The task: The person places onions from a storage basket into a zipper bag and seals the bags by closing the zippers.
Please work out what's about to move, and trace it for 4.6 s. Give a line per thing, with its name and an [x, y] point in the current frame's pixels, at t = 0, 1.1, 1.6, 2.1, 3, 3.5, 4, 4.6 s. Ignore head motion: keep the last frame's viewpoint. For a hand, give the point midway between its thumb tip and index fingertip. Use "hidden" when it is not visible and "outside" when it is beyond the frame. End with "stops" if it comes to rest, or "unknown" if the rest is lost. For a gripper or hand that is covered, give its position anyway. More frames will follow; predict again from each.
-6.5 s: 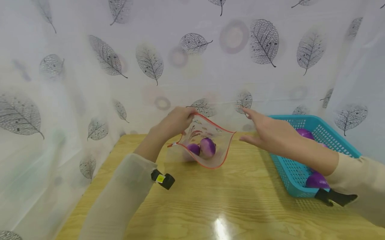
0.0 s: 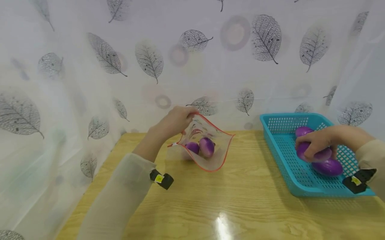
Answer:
purple onion: [313, 152] [279, 142] [263, 140] [250, 135] [218, 142] [208, 150] stops
right hand: [304, 155] [270, 148] [257, 147] [245, 144] [215, 151] [212, 149] [218, 140] [229, 133]

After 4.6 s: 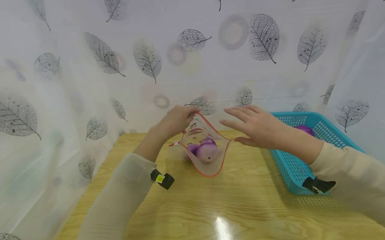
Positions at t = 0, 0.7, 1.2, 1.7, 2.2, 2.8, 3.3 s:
right hand: [228, 132] [240, 124] [248, 120] [259, 118] [269, 119] [278, 120] [285, 122]

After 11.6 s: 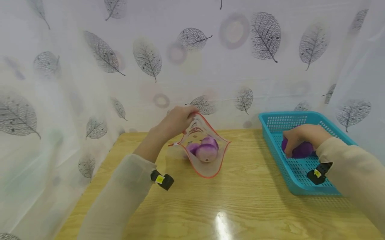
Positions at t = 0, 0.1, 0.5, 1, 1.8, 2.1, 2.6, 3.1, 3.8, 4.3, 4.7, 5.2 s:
clear zipper bag with red rim: [200, 144] [200, 144] [201, 144] [201, 145] [203, 144] [203, 144] [201, 144] [197, 143] [191, 142] [191, 144] [193, 145] [198, 146]
purple onion: hidden [296, 147] [289, 146] [277, 148] [253, 154] [249, 158] [233, 158] [214, 152] [202, 153] [203, 157] stops

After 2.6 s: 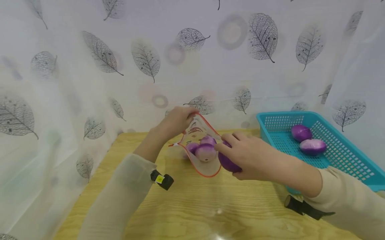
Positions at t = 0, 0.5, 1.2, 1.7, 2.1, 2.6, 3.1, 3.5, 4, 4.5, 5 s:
clear zipper bag with red rim: [199, 143] [195, 142] [189, 142] [189, 144] [191, 144] [196, 145] stops
purple onion: [230, 157] [212, 151] [200, 153] [202, 156] stops
right hand: [224, 161] [207, 154] [194, 160] [194, 156] [201, 155] [211, 144] [219, 134] [224, 131] [235, 129] [248, 128] [256, 127]

